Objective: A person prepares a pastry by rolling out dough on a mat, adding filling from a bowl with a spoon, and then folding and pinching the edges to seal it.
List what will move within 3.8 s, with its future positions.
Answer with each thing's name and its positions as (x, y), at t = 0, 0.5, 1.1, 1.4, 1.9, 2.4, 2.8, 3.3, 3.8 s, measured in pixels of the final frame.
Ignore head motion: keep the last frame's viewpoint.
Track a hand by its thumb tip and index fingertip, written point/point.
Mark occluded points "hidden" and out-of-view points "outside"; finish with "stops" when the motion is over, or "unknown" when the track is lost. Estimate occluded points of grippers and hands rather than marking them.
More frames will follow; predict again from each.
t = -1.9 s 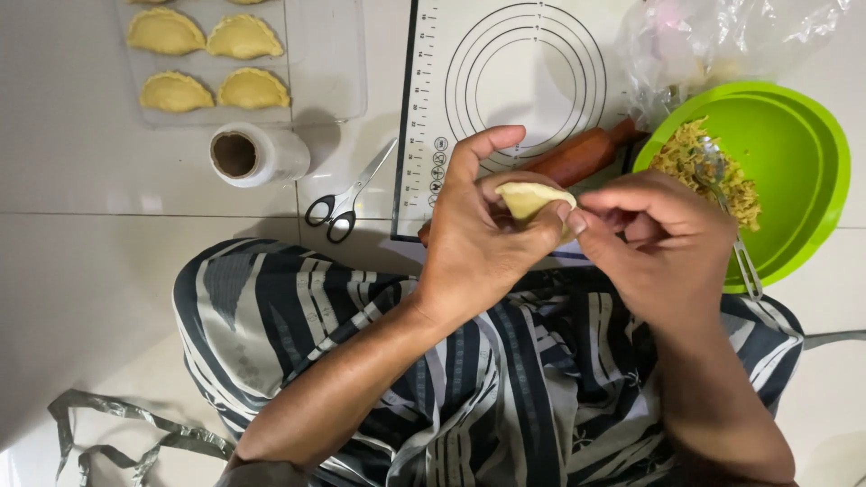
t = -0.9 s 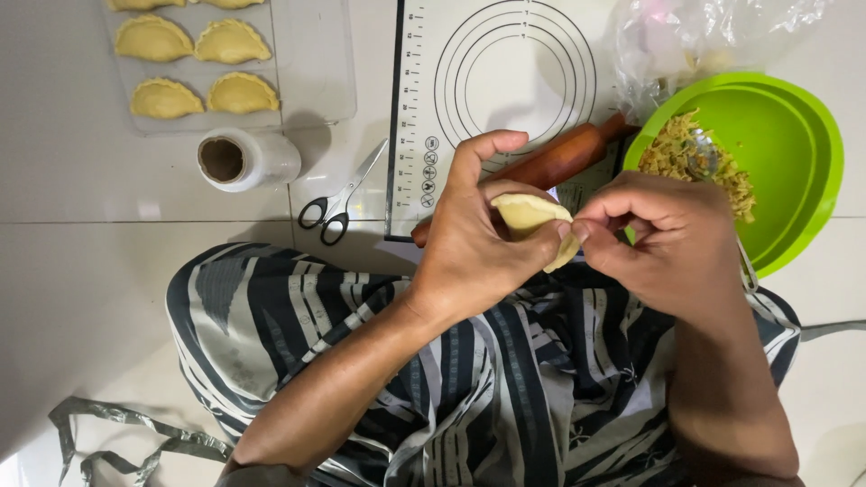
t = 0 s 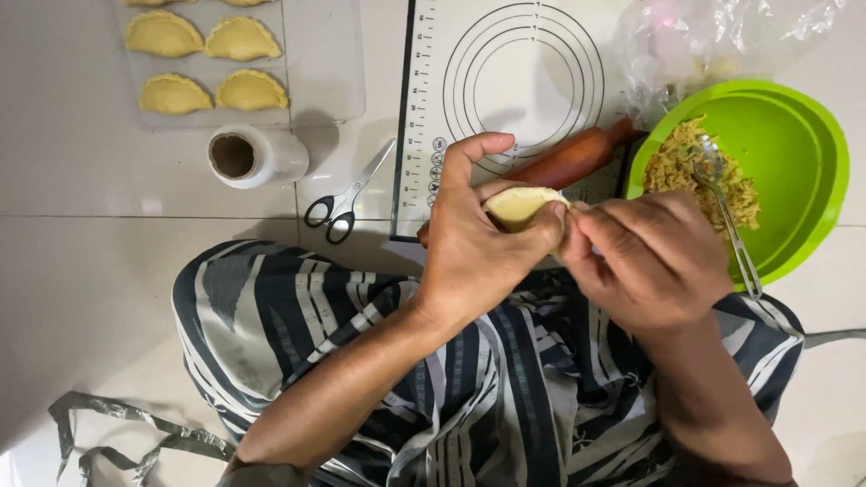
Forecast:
half-moon filled pastry: (525, 206) (532, 196) (537, 216) (534, 215) (530, 210) (540, 209) (539, 215) (536, 220) (521, 205)
left hand: (558, 213)/(512, 144) (557, 208)/(504, 140) (570, 228)/(528, 150) (569, 224)/(523, 148) (570, 222)/(521, 148) (577, 230)/(529, 139) (578, 230)/(533, 142) (568, 233)/(534, 149) (560, 211)/(505, 137)
right hand: (571, 213)/(579, 210) (582, 240)/(575, 212) (583, 222)/(579, 212) (581, 213)/(588, 216) (573, 222)/(580, 213) (584, 218)/(582, 204) (584, 226)/(580, 225) (583, 226)/(579, 227) (573, 212)/(572, 207)

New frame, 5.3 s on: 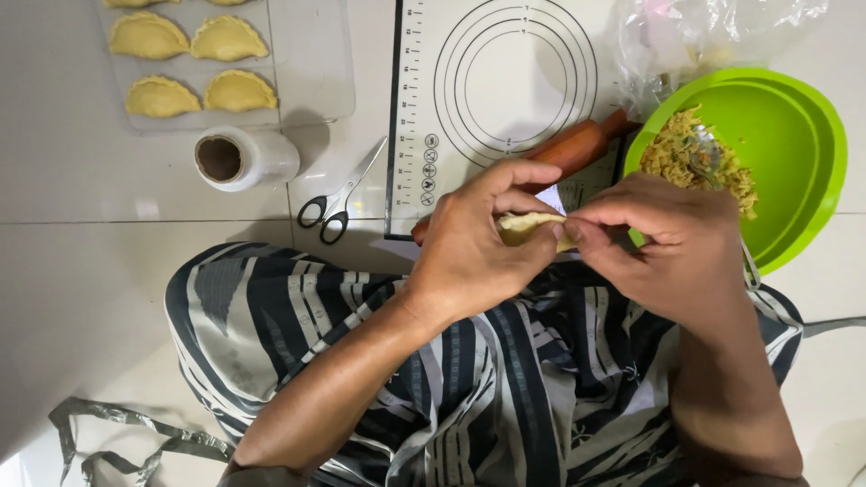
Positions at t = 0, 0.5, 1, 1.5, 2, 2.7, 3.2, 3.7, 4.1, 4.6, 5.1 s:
half-moon filled pastry: (533, 225) (524, 214) (527, 219) (535, 218) (532, 226) (522, 198) (523, 203) (528, 216) (527, 214) (518, 203) (538, 206)
left hand: (558, 231)/(560, 171) (556, 213)/(542, 161) (568, 224)/(544, 154) (576, 233)/(554, 155) (558, 235)/(554, 164) (549, 206)/(523, 144) (557, 211)/(523, 144) (570, 229)/(539, 149) (560, 224)/(533, 150) (554, 209)/(519, 147) (563, 230)/(534, 136)
right hand: (567, 219)/(574, 230) (564, 204)/(570, 209) (570, 216)/(574, 199) (579, 226)/(577, 220) (572, 222)/(574, 234) (565, 221)/(558, 198) (611, 220)/(604, 209) (577, 224)/(576, 221) (579, 213)/(574, 213) (564, 209)/(567, 209) (580, 210)/(583, 191)

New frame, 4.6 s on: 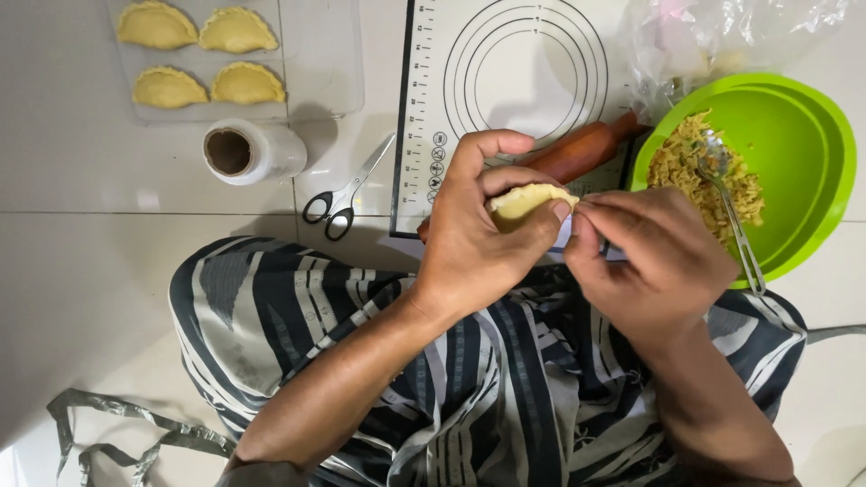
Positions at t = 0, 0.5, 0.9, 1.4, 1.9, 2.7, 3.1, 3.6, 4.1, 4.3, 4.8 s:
half-moon filled pastry: (530, 203) (550, 207) (547, 203) (551, 210) (560, 219) (558, 233) (571, 249) (589, 214) (589, 230) (585, 233) (593, 237)
left hand: (566, 211)/(533, 147) (575, 232)/(549, 136) (573, 222)/(540, 136) (577, 227)/(552, 146) (579, 239)/(561, 151) (579, 251)/(570, 150) (580, 271)/(581, 153) (587, 246)/(562, 146) (587, 258)/(578, 154) (589, 259)/(584, 160) (583, 260)/(583, 167)
right hand: (577, 211)/(579, 211) (592, 211)/(595, 192) (605, 208)/(599, 195) (601, 208)/(597, 191) (605, 214)/(602, 191) (585, 220)/(583, 197) (574, 230)/(566, 219) (631, 190)/(609, 175) (613, 209)/(597, 195) (605, 208)/(596, 203) (613, 211)/(606, 205)

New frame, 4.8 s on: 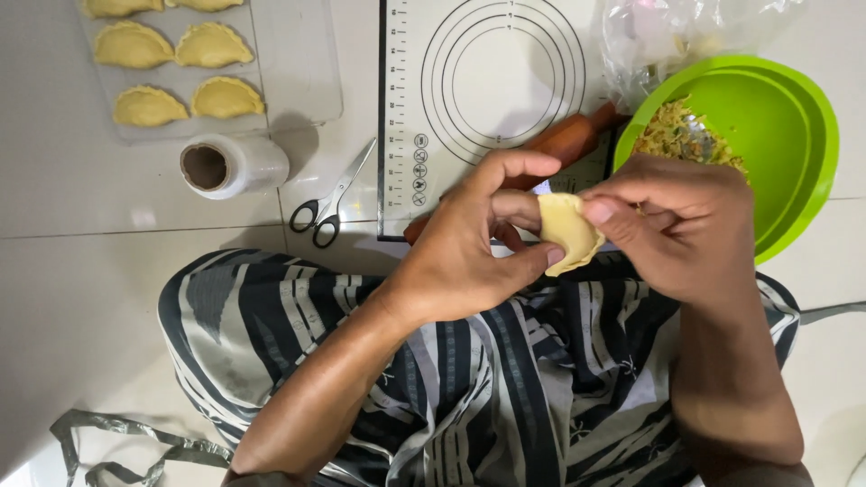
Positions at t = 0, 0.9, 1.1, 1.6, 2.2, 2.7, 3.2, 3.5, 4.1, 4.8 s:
half-moon filled pastry: (568, 231) (569, 252) (566, 250) (550, 198) (543, 186) (544, 207) (538, 215) (531, 213) (536, 221) (537, 203)
left hand: (559, 256)/(554, 162) (552, 269)/(567, 172) (554, 262)/(562, 165) (544, 209)/(525, 179) (541, 202)/(532, 165) (537, 202)/(549, 179) (551, 223)/(563, 179) (552, 211)/(554, 192) (548, 241)/(561, 154) (523, 189)/(545, 151)
right hand: (586, 205)/(581, 199) (573, 221)/(562, 231) (584, 209)/(560, 204) (565, 234)/(564, 165) (558, 217)/(574, 145) (584, 212)/(596, 170) (575, 209)/(580, 182) (582, 215)/(585, 176) (580, 220)/(570, 188) (601, 185)/(573, 157)

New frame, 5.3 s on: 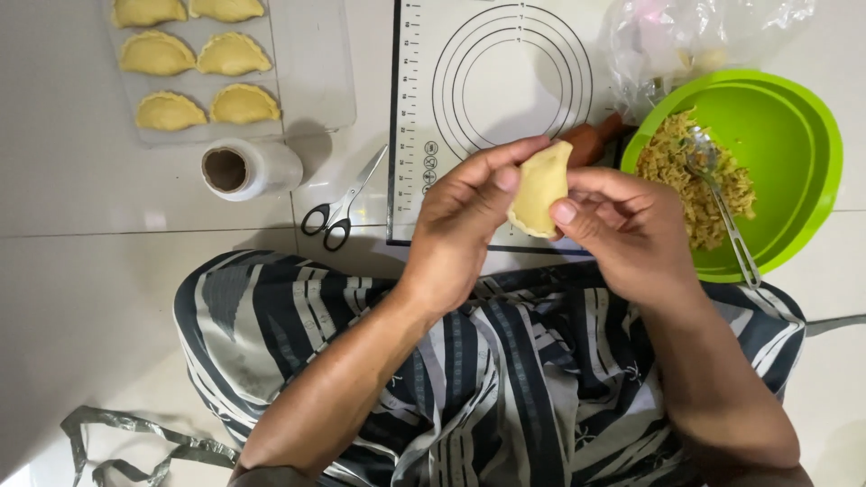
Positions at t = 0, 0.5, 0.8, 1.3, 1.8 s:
half-moon filled pastry: (540, 191) (520, 199) (519, 191) (539, 201) (551, 235)
left hand: (518, 177)/(542, 144) (506, 156)/(522, 149) (494, 152)/(516, 144) (526, 183)/(543, 146) (560, 217)/(559, 148)
right hand: (553, 214)/(544, 178) (548, 236)/(546, 175) (542, 230)/(549, 167) (571, 203)/(570, 182) (571, 201)/(565, 198)

